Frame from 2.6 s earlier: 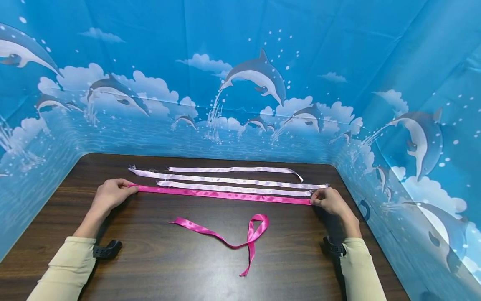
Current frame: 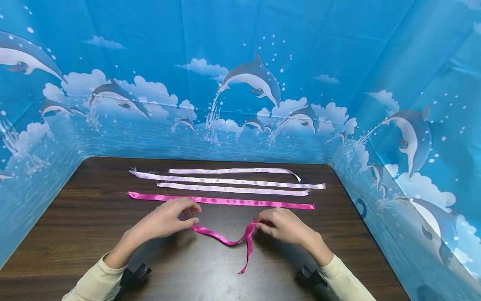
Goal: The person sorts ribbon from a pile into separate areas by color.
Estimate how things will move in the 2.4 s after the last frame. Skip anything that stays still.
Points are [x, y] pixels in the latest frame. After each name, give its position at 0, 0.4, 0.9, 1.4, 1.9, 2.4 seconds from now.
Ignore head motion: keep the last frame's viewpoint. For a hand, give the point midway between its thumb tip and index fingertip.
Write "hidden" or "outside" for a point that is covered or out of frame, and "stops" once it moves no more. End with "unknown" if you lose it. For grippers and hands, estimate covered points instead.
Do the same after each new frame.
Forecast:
hot pink satin ribbon: [245, 237] [242, 227] [242, 223] [235, 219] [230, 216] [224, 208]
left hand: [195, 218] [235, 233] [225, 231] [197, 223] [172, 215] [146, 206]
right hand: [251, 228] [246, 226] [253, 226] [261, 221] [278, 219] [292, 215]

